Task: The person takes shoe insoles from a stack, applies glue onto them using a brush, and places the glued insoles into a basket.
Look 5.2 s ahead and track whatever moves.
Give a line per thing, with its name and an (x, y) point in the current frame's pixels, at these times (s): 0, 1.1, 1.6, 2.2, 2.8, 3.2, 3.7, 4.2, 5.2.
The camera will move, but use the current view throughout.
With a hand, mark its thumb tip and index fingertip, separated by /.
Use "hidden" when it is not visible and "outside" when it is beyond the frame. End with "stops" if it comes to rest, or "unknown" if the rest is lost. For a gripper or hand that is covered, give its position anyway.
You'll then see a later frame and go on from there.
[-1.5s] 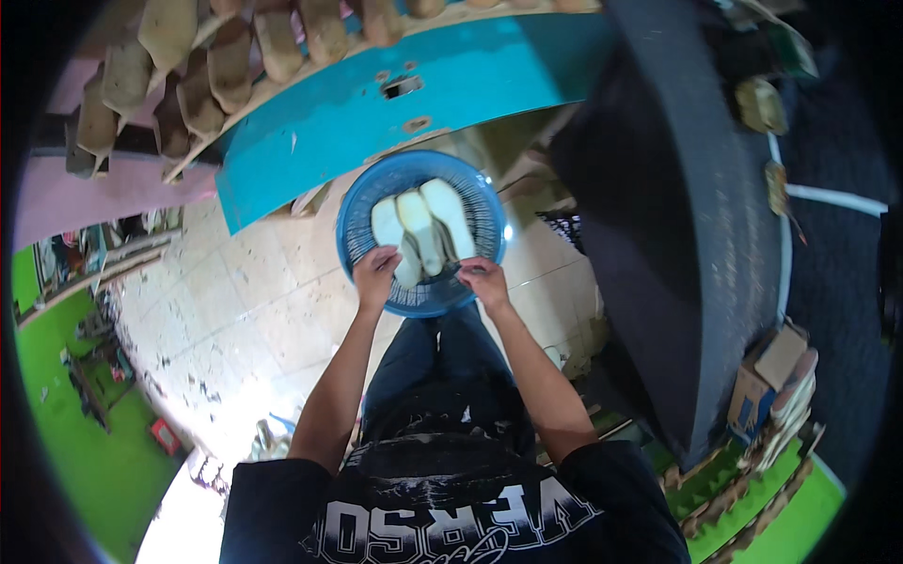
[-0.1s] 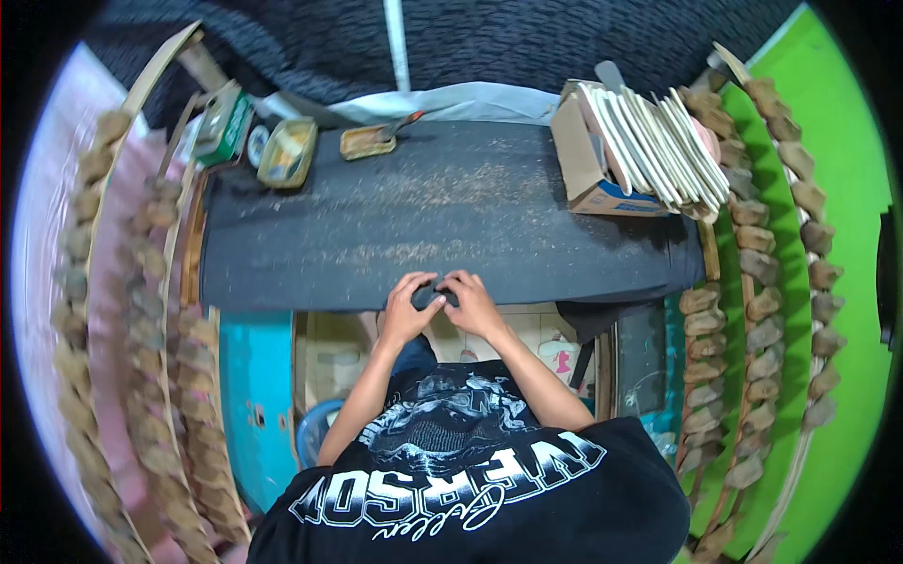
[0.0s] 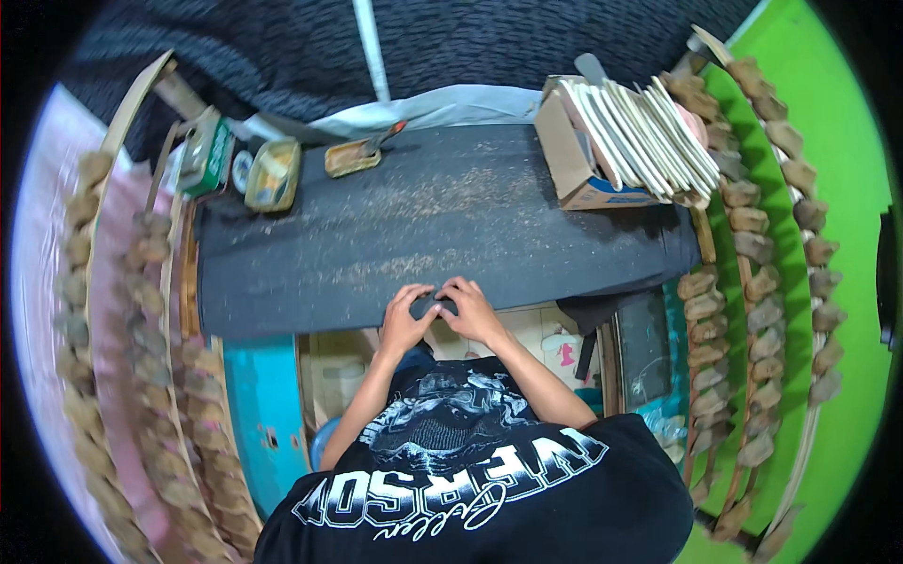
white insole with tan panel: hidden (583, 141) (579, 142) (546, 154) (413, 232) (392, 253) stops
red-handled glue brush: (384, 137) (384, 137) (384, 137) (384, 137) (384, 137) (384, 137) (384, 137) (384, 137) (453, 218)
left hand: (437, 309)/(430, 289) (535, 163)/(546, 146) (548, 99)/(554, 83) (507, 115)/(499, 99) (357, 234)/(358, 220) (349, 261)/(341, 256) (347, 255)/(340, 254) (347, 214)/(333, 188) (368, 291)/(353, 247)
right hand: (442, 311)/(440, 296) (581, 236)/(588, 227) (608, 201)/(619, 195) (594, 202)/(609, 193) (477, 224)/(477, 218) (440, 251)/(451, 242) (435, 245)/(456, 234) (403, 188)/(424, 175) (443, 216)/(449, 217)

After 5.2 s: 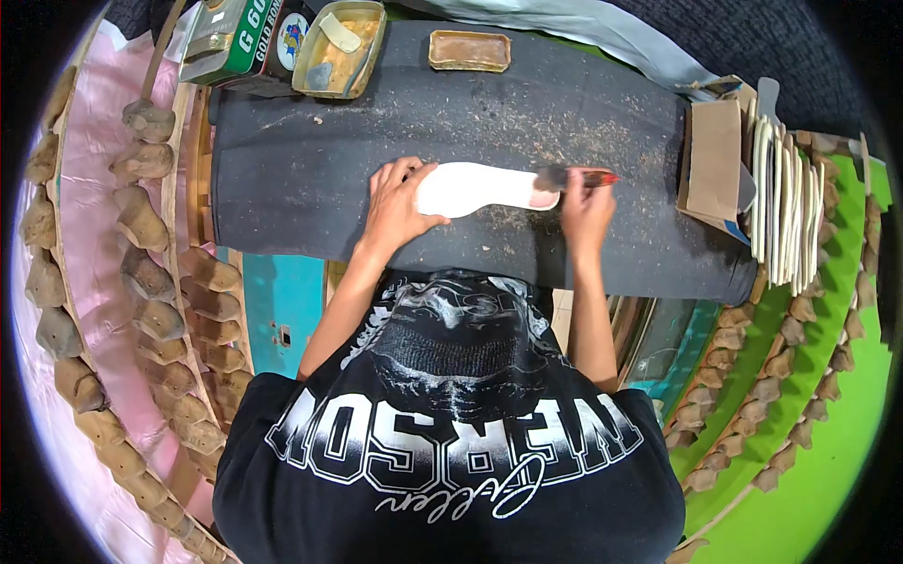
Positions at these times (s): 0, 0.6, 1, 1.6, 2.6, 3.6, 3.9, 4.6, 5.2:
white insole with tan panel: (487, 186) (505, 190) (521, 191) (550, 179) (536, 170) (539, 175) stops
red-handled glue brush: (576, 178) (596, 173) (445, 188) (496, 174) (515, 190) (501, 203) (635, 181) (601, 180) (573, 170)
left hand: (445, 225)/(437, 167) (465, 230)/(455, 177) (461, 225)/(439, 160) (461, 222)/(437, 155) (485, 208)/(485, 162) stops
right hand: (568, 173)/(571, 175) (582, 164)/(585, 166) (456, 177)/(463, 167) (489, 161)/(492, 161) (508, 202)/(506, 192) (508, 206)/(510, 197) (620, 170)/(619, 169) (603, 191)/(601, 179) (568, 181)/(564, 170)

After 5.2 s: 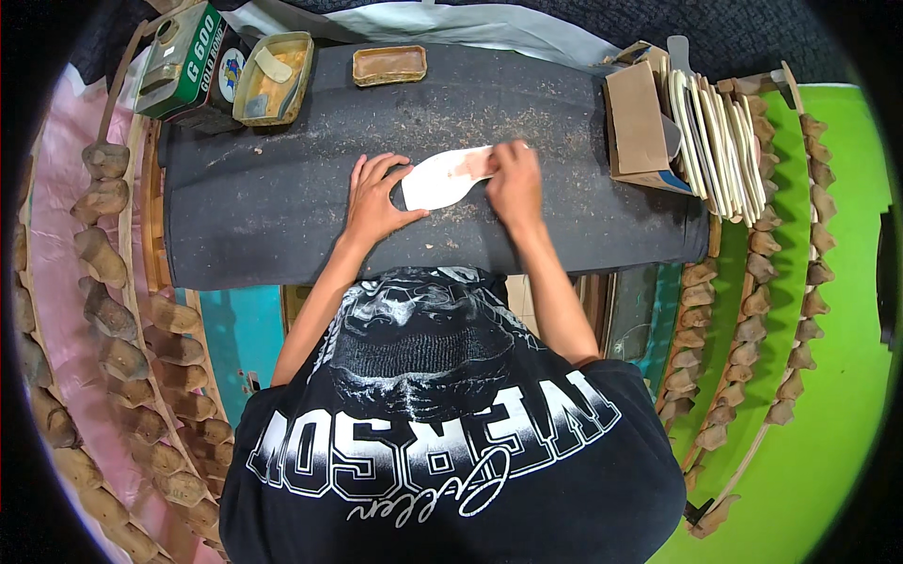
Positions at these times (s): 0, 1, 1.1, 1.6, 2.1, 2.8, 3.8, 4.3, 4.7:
red-handled glue brush: (501, 157) (538, 139) (538, 138) (526, 141) (454, 155) (535, 133) (454, 176) (431, 197) (530, 152)
right hand: (498, 168)/(492, 159) (530, 133)/(531, 132) (534, 135)/(535, 133) (514, 138)/(517, 138) (450, 153)/(456, 152) (519, 128)/(520, 129) (448, 179)/(447, 172) (435, 198)/(435, 192) (529, 152)/(528, 147)

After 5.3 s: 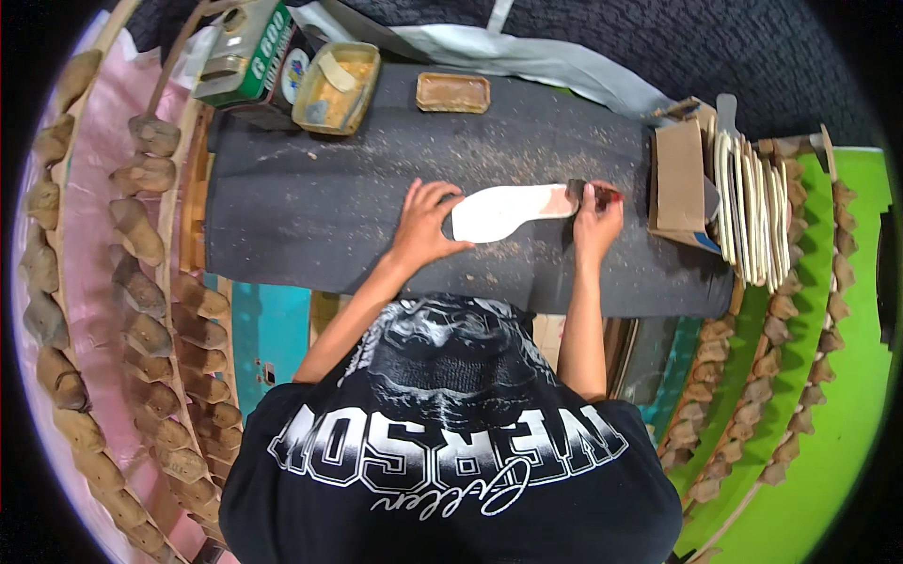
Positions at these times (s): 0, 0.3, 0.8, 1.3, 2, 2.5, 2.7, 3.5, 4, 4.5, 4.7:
white insole with tan panel: (515, 206) (512, 211) (512, 211) (512, 211) (509, 212) (472, 259) (452, 314) (379, 463) (360, 426) (375, 399) (377, 395)
red-handled glue brush: (594, 193) (543, 133) (498, 86) stops
left hand: (467, 245)/(462, 199) (464, 197)/(448, 157) (438, 154)/(430, 102) (445, 186)/(437, 144) (453, 257)/(446, 212) (414, 318)/(395, 300) (415, 382)/(393, 382) (379, 498)/(362, 498) (331, 440)/(322, 431) (354, 401)/(347, 388) (356, 397)/(350, 383)
right hand: (587, 184)/(590, 181) (542, 130)/(546, 124) (485, 85)/(496, 81) (529, 120)/(541, 110) (574, 218)/(578, 197) (554, 237)/(549, 223) (536, 265)/(532, 249) (407, 413)/(395, 404) (411, 420)/(406, 400) (407, 411)/(412, 393) (406, 403)/(411, 391)

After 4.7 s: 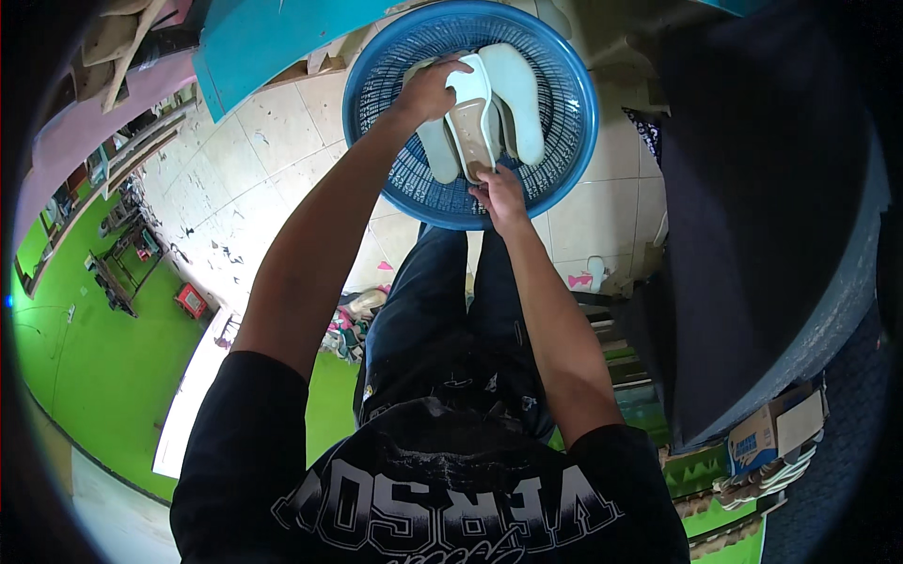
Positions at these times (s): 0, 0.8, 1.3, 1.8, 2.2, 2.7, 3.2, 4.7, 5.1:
white insole with tan panel: (471, 120) (471, 119) (479, 101) (479, 101) hidden hidden hidden hidden hidden
brown insole: hidden hidden hidden hidden hidden hidden (789, 446) (789, 490) (825, 405)
left hand: (447, 87)/(468, 67) (456, 128)/(484, 98) (540, 221)/(571, 202) (754, 333)/(771, 325) (815, 319)/(832, 313) (812, 289)/(827, 284) (809, 414)/(813, 416) (812, 476)/(829, 466) (833, 361)/(848, 351)
right hand: (478, 170)/(487, 162) (491, 167)/(492, 160) (630, 283)/(623, 261) (737, 357)/(743, 340) (795, 329)/(813, 333) (799, 325)/(808, 328) (753, 446)/(750, 447) (758, 505)/(756, 507) (801, 429)/(800, 433)

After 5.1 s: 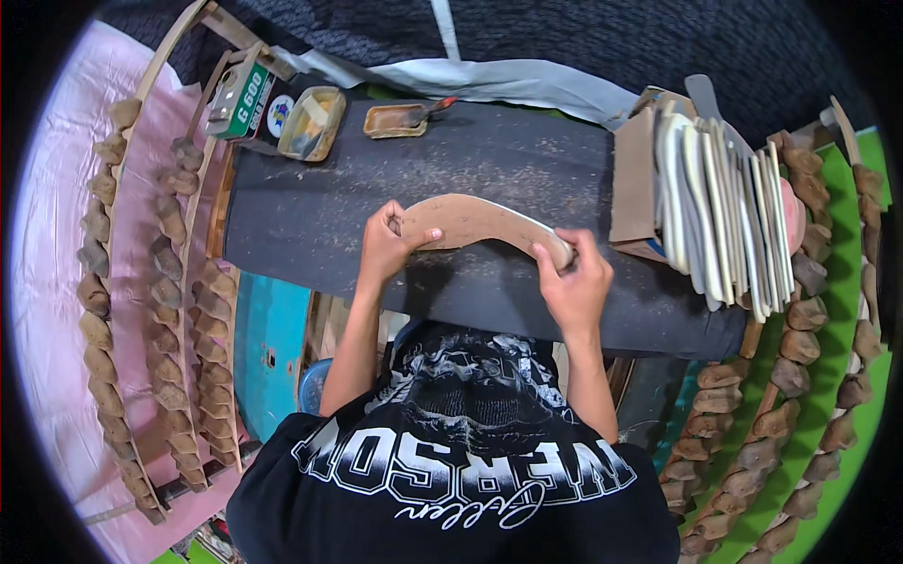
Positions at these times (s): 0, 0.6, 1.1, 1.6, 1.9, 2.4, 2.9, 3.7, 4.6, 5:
red-handled glue brush: (430, 110) (430, 110) (430, 110) (406, 105) (376, 100) (387, 99) (460, 212) (497, 221) (531, 236) (509, 252)
brown insole: (484, 221) (418, 225) (411, 226) (411, 226) (411, 226) (411, 226) (411, 224) (427, 249) stops
left hand: (439, 230)/(411, 225) (392, 239)/(369, 212) (391, 165)/(366, 131) (396, 143)/(381, 114) (398, 142)/(383, 115) (399, 140)/(385, 113) (397, 233)/(380, 184) (407, 291)/(396, 236) stops
right hand: (540, 243)/(558, 235) (473, 236)/(488, 221) (451, 135)/(473, 130) (403, 109)/(410, 101) (380, 111)/(385, 99) (393, 98)/(398, 92) (462, 205)/(465, 202) (478, 229)/(495, 224) (507, 234)/(525, 233) (486, 247)/(503, 247)

